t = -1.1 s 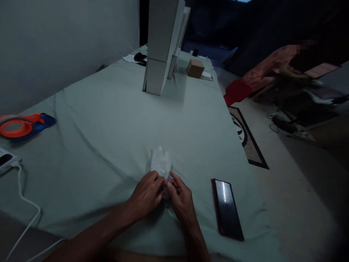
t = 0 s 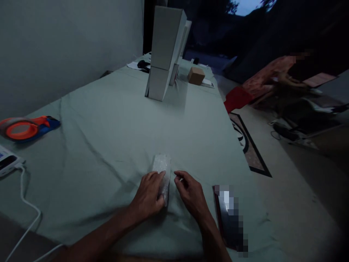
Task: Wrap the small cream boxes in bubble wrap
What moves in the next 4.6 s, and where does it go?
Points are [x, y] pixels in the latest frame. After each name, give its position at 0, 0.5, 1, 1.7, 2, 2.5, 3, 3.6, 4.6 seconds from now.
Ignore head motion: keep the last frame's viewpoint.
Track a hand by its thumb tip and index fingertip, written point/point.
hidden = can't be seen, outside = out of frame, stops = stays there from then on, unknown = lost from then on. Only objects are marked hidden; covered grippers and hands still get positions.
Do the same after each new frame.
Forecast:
bubble wrap sheet: [162, 173] [162, 169] [163, 173] [162, 183] [160, 199] [161, 189] [161, 189] [160, 185] [160, 189]
small cream box with red logo: hidden [165, 174] hidden hidden hidden [161, 193] stops
left hand: [159, 195]/[167, 173] [160, 195]/[170, 181] [160, 195]/[168, 190] [157, 193]/[160, 184] [156, 197]/[160, 182] [154, 197]/[159, 177] [160, 192]/[157, 169] [160, 192]/[158, 167] [160, 185]/[160, 168]
right hand: [177, 178]/[173, 173] [169, 183]/[160, 173] [176, 172]/[174, 166] [167, 180]/[166, 178] [172, 209]/[161, 199] [169, 188]/[166, 185] [168, 187]/[166, 180] [164, 189]/[163, 177] [164, 182]/[161, 188]

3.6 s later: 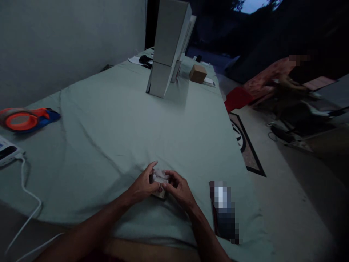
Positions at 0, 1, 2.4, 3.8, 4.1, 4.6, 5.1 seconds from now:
left hand: [159, 185]/[157, 162] [159, 179]/[160, 163] [156, 178]/[159, 167] [154, 180]/[161, 171] [157, 185]/[164, 181] [153, 187]/[161, 183] [151, 191]/[154, 178]
right hand: [163, 183]/[163, 172] [163, 176]/[160, 182] [161, 189]/[159, 181] [163, 191]/[161, 185] [163, 191]/[161, 186] [167, 192]/[170, 185] [175, 188]/[176, 180]

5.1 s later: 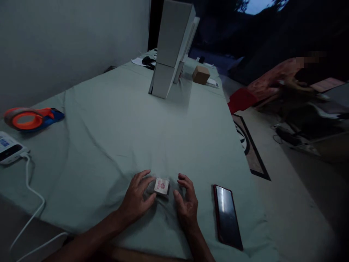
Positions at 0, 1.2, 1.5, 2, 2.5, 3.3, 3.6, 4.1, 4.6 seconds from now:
bubble wrap sheet: [161, 186] [161, 176] [162, 177] [162, 178] [163, 178] [167, 175] [168, 166] [173, 179] [172, 179]
small cream box with red logo: [161, 186] [165, 177] [163, 178] [163, 178] [163, 186] [164, 185] [162, 182] [163, 184] [165, 185]
left hand: [152, 193]/[156, 180] [155, 192]/[153, 168] [159, 185]/[158, 165] [159, 184]/[160, 171] [160, 187]/[157, 170] [160, 191]/[162, 180] [160, 191]/[162, 181] [162, 190]/[164, 180] [170, 161]/[176, 160]
right hand: [177, 190]/[178, 182] [166, 185]/[171, 165] [170, 183]/[171, 170] [169, 174]/[166, 173] [173, 159]/[170, 159] [182, 157]/[182, 156] [166, 168]/[171, 163] [188, 170]/[186, 174] [185, 164]/[183, 168]

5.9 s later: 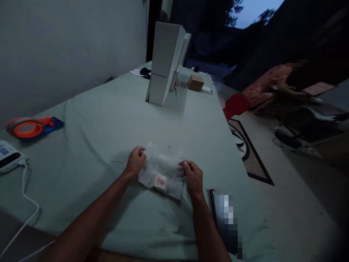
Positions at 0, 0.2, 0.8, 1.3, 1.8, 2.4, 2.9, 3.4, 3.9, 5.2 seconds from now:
bubble wrap sheet: [162, 171] [163, 172] [159, 183] [160, 175] [161, 182] [160, 179] [158, 178] [156, 181] [156, 180] [158, 173]
small cream box with red logo: [160, 183] [161, 182] [161, 181] [161, 181] [193, 182] [194, 183] [194, 183] [193, 180] [159, 184] [158, 183]
left hand: [144, 155]/[146, 150] [145, 157]/[147, 149] [143, 199]/[148, 197] [154, 205]/[158, 175] [155, 213]/[158, 181] [155, 193]/[155, 171] [160, 208]/[164, 188] [160, 215]/[164, 194] [142, 207]/[148, 193] [146, 185]/[148, 187]
right hand: [184, 162]/[180, 165] [185, 162]/[185, 158] [170, 201]/[165, 204] [165, 188]/[164, 173] [192, 185]/[195, 175] [166, 189]/[163, 179] [168, 189]/[165, 179] [189, 183]/[194, 171] [159, 189]/[158, 173] [168, 188]/[166, 174]

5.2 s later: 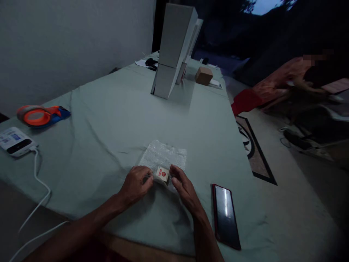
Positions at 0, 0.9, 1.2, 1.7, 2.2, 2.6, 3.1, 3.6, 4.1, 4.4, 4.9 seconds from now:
bubble wrap sheet: [163, 165] [164, 161] [165, 164] [166, 162] [166, 163] [165, 164] [170, 165] [173, 167] [173, 173] [170, 170] [168, 164]
left hand: [150, 176]/[152, 177] [159, 170]/[159, 172] [160, 172]/[160, 173] [160, 172]/[159, 174] [149, 169]/[153, 164] [146, 169]/[141, 161] [154, 169]/[151, 169] [159, 179]/[165, 179] [163, 183]/[167, 180] [164, 184]/[168, 182] [164, 181]/[172, 169]
right hand: [172, 180]/[170, 166] [170, 173]/[170, 176] [170, 174]/[170, 177] [166, 180]/[163, 176] [160, 183]/[158, 174] [161, 182]/[156, 173] [161, 183]/[156, 173] [174, 181]/[170, 176] [180, 182]/[190, 172] [179, 181]/[187, 166] [169, 175]/[174, 164]

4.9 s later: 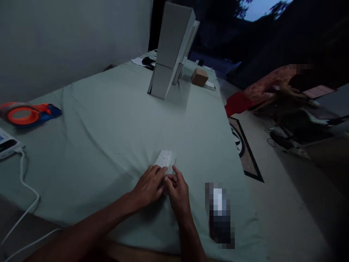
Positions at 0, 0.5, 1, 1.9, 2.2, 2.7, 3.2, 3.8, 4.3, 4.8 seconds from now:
bubble wrap sheet: [165, 166] [165, 166] [164, 169] [163, 167] [164, 166] [164, 172] [164, 176] [162, 184] [161, 178] [162, 176]
left hand: [162, 183]/[169, 170] [159, 182]/[163, 168] [157, 183]/[163, 168] [157, 182]/[161, 181] [157, 179]/[159, 171] [159, 177]/[162, 170] [158, 176]/[160, 169] [156, 182]/[163, 173] [159, 186]/[162, 164] [161, 180]/[162, 163]
right hand: [167, 176]/[171, 166] [163, 194]/[165, 168] [168, 191]/[168, 173] [166, 186]/[161, 185] [158, 197]/[155, 186] [177, 176]/[177, 171] [167, 172]/[167, 171] [167, 189]/[163, 179] [167, 179]/[165, 180] [164, 183]/[165, 173]

